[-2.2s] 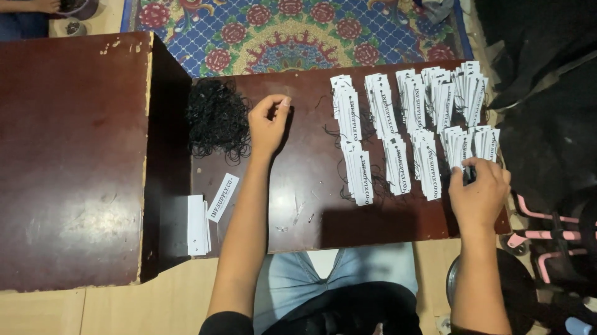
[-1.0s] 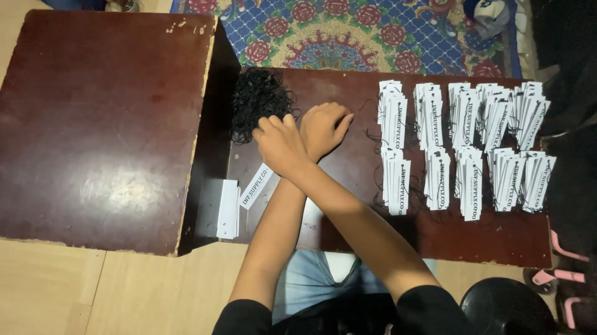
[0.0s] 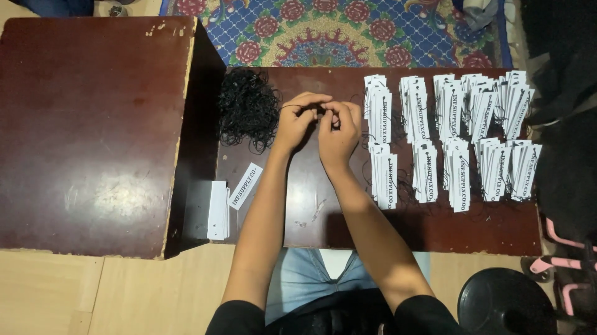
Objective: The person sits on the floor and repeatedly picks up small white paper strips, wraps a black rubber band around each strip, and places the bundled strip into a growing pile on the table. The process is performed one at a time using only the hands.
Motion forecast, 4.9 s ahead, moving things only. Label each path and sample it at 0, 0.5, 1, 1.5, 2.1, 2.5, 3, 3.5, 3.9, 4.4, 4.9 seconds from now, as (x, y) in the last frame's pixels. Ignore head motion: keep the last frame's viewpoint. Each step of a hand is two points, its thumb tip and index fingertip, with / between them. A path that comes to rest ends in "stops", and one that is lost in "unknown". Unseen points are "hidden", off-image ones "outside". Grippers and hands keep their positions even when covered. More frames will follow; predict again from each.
white printed paper strip: (217, 210) (217, 210) (217, 210) (217, 210) (217, 210) (217, 210) (217, 210) (217, 210) (217, 210) (219, 214) (311, 114)
black rubber band: (306, 106) (311, 102) (304, 106) (305, 109) (305, 116) (307, 131) (317, 109) (317, 132) (317, 132) (315, 132) hidden
left hand: (315, 112)/(331, 98) (304, 99)/(316, 96) (278, 92)/(284, 98) (275, 94)/(280, 97) (263, 91)/(268, 105) (261, 89)/(269, 99) (308, 96)/(321, 99) (326, 103)/(330, 108) (325, 102)/(329, 107) (318, 99)/(325, 106) (312, 100)/(316, 106)
right hand: (332, 111)/(327, 109) (330, 112)/(326, 111) (330, 115)/(325, 113) (331, 116)/(326, 114) (333, 122)/(327, 127) (338, 133)/(334, 144) (274, 144)/(272, 142) (229, 204)/(224, 175) (226, 198)/(219, 178) (223, 196)/(221, 182) (324, 104)/(331, 97)

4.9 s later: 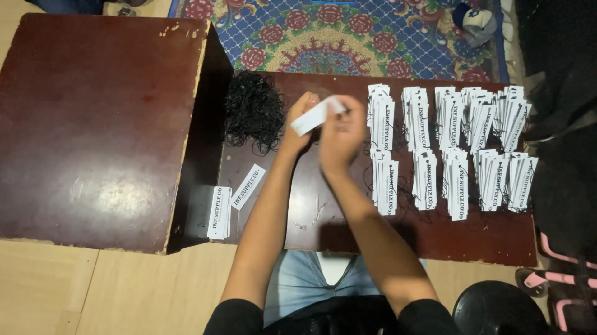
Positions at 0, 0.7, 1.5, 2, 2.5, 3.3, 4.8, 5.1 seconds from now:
white printed paper strip: (315, 115) (330, 109) (329, 116) (332, 113) (332, 114) (324, 122) (314, 109) (312, 107)
black rubber band: hidden hidden hidden hidden (324, 100) hidden (306, 93) (302, 91)
left hand: (316, 103)/(319, 109) (320, 102)/(329, 101) (321, 105)/(328, 104) (318, 105)/(332, 102) (322, 104)/(331, 100) (319, 104)/(326, 104) (306, 93)/(308, 91) (298, 91)/(302, 89)
right hand: (328, 106)/(335, 100) (336, 119)/(335, 133) (337, 126)/(335, 139) (339, 128)/(336, 138) (343, 128)/(340, 140) (321, 121)/(326, 117) (320, 139)/(320, 151) (313, 150)/(316, 160)

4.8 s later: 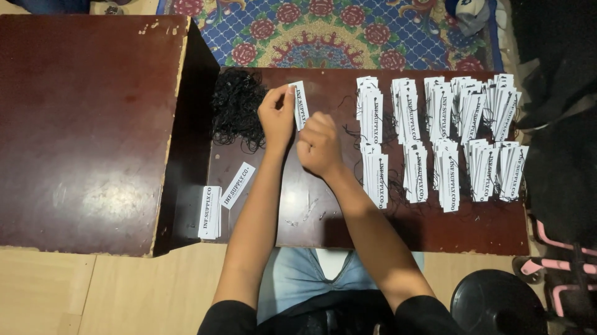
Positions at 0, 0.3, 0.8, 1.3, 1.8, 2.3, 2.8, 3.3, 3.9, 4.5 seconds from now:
white printed paper strip: (299, 105) (297, 103) (308, 105) (319, 109) (497, 184) (445, 168) (445, 167) (448, 174) stops
left hand: (291, 89)/(294, 87) (284, 87)/(288, 85) (299, 88)/(303, 88) (294, 90)/(312, 91) (299, 91)/(314, 97) (306, 90)/(317, 99) (308, 90)/(318, 99) (311, 93)/(319, 100) (332, 115)/(329, 117) (331, 114)/(326, 119)
right hand: (307, 136)/(308, 148) (301, 147)/(304, 157) (304, 120)/(310, 111) (318, 119)/(321, 113) (477, 190)/(488, 188) (441, 182)/(448, 176) (440, 176)/(448, 174) (441, 177)/(453, 174) (340, 154)/(345, 148) (249, 138)/(245, 132)

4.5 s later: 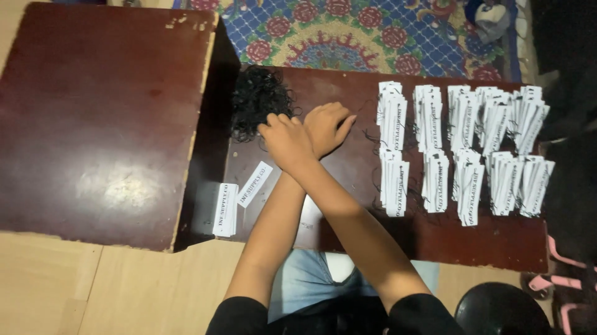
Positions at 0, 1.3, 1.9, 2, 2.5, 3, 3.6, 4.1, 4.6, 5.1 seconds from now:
black rubber band: hidden (311, 112) (316, 102) (318, 110) (324, 106) (330, 102) (335, 97) (331, 99) (338, 114) (332, 113)
left hand: (353, 119)/(347, 123) (342, 116)/(346, 109) (306, 85)/(320, 91) (288, 81)/(301, 92) (325, 103)/(327, 113) (337, 110)/(337, 96) (338, 112)/(348, 87) (332, 98)/(336, 96) (339, 106)/(337, 109) (329, 99)/(331, 105)
right hand: (268, 139)/(264, 132) (325, 111)/(318, 108) (345, 113)/(341, 108) (342, 119)/(336, 117) (322, 111)/(322, 99) (331, 106)/(336, 97) (343, 106)/(341, 107) (340, 104)/(338, 106) (252, 155)/(258, 152) (226, 205)/(230, 177)

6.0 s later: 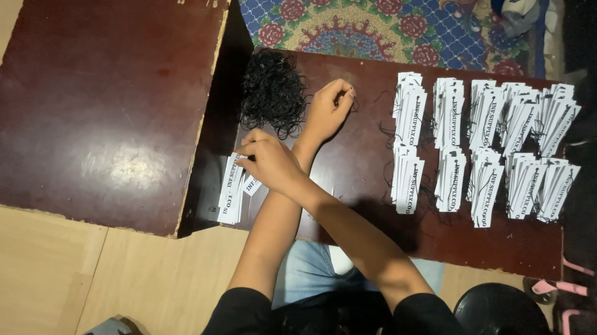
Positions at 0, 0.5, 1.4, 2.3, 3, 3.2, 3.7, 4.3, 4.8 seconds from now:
white printed paper strip: (232, 179) (317, 96) (359, 93) (362, 101) (365, 102) (367, 102) (367, 103) (360, 104) (349, 92)
black rubber band: (354, 104) (351, 101) (345, 94) hidden hidden hidden hidden hidden hidden
left hand: (350, 92)/(352, 97) (352, 94)/(348, 97) (353, 89)/(355, 90) (352, 94)/(355, 92) (357, 93)/(361, 90) (360, 95)/(364, 92) (356, 95)/(366, 97) (349, 83)/(353, 89) (332, 76)/(337, 77)
right hand: (242, 161)/(237, 152) (331, 111)/(325, 89) (360, 101)/(368, 85) (362, 101)/(362, 88) (367, 101)/(365, 89) (365, 99)/(366, 90) (363, 98)/(367, 88) (374, 102)/(373, 110) (353, 106)/(364, 101)

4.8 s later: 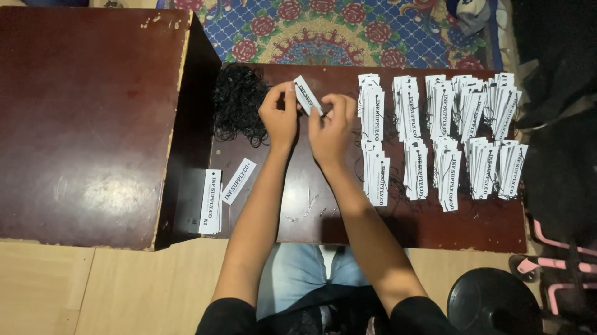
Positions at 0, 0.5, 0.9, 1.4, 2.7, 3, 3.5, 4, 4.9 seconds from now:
white printed paper strip: (308, 97) (315, 99) (381, 83) (377, 112) stops
black rubber band: hidden hidden hidden hidden hidden hidden (267, 132) (295, 101) (295, 96)
left hand: (291, 84)/(296, 84) (297, 86)/(308, 91) (305, 88)/(314, 94) (310, 92)/(316, 98) (326, 107)/(326, 110) (324, 106)/(325, 108) (329, 113)/(325, 111) (313, 104)/(324, 106) (268, 82)/(281, 81)
right hand: (313, 110)/(323, 104) (309, 107)/(321, 99) (367, 95)/(382, 87) (369, 120)/(385, 114) (244, 137)/(240, 137) (249, 136)/(242, 131) (266, 127)/(259, 127) (313, 100)/(312, 97) (328, 101)/(326, 100)

